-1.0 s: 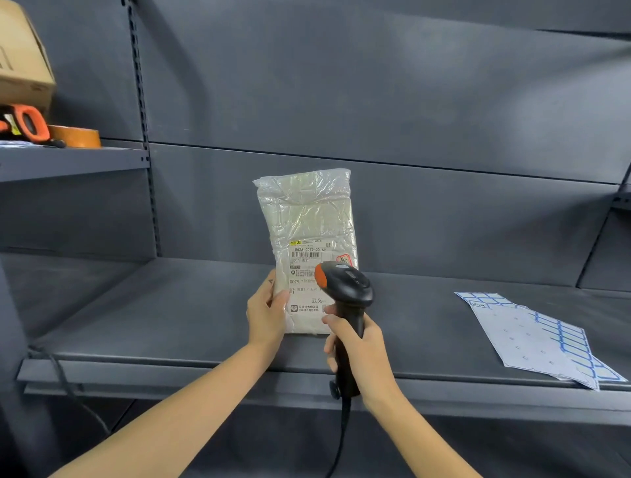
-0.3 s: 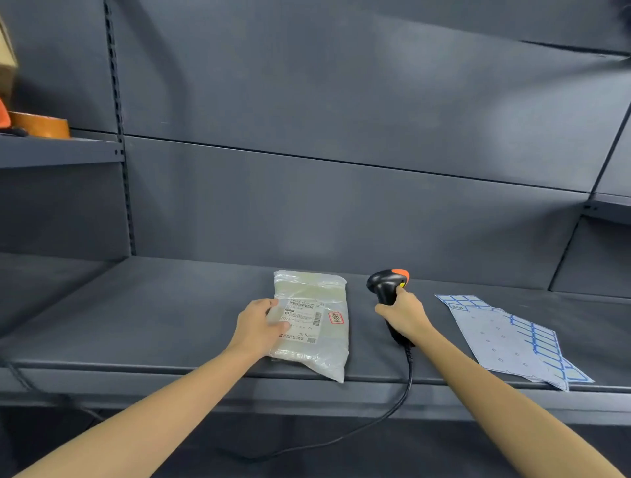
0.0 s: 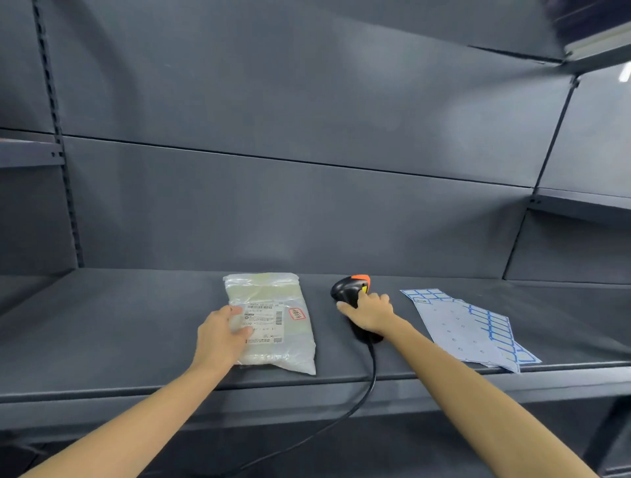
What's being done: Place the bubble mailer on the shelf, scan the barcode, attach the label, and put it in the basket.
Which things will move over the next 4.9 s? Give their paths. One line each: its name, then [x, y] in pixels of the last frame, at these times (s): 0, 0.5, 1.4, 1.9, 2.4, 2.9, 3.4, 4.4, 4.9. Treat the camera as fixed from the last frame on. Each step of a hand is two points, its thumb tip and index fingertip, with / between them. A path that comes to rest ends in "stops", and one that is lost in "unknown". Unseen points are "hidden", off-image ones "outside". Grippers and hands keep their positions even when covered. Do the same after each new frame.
white plastic bubble mailer: [270, 320] [273, 320] [235, 289] [235, 289] [235, 289] [235, 289] [235, 289] [273, 316] [298, 272]
white label backing sheet: [458, 328] [414, 330] [293, 337] [278, 363] [270, 372] [200, 374] [197, 351] [450, 315] [480, 340]
small blue-bordered label sticker: hidden [427, 300] [255, 276] [260, 287] [275, 288] [287, 305] [276, 327] [282, 324] [310, 287]
left hand: [248, 326]/[239, 307] [250, 327]/[238, 309] [256, 283]/[272, 287] [260, 312]/[274, 299] [258, 317]/[271, 309] [175, 326]/[180, 320] [166, 311]/[168, 300] [246, 338]/[246, 301] [272, 308]/[261, 266]

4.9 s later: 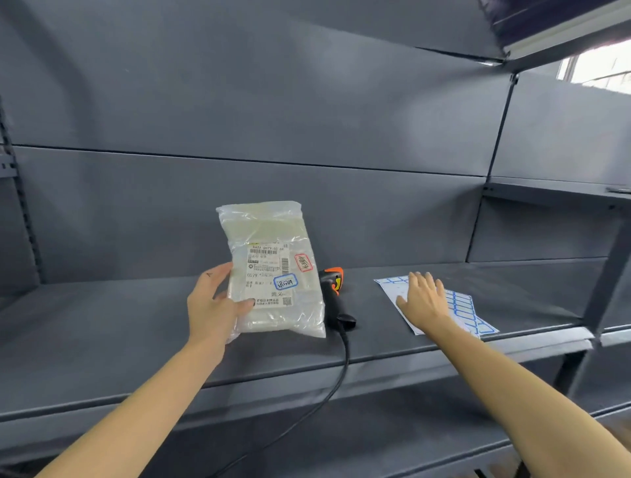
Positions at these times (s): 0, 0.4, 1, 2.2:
white plastic bubble mailer: [273, 268] [392, 280] [608, 455] outside
small blue-bordered label sticker: [285, 282] [407, 301] outside hidden
left hand: [250, 305]/[236, 265] [369, 317]/[361, 276] outside/[560, 442] outside
right hand: [400, 293]/[413, 271] [489, 316]/[505, 303] outside outside

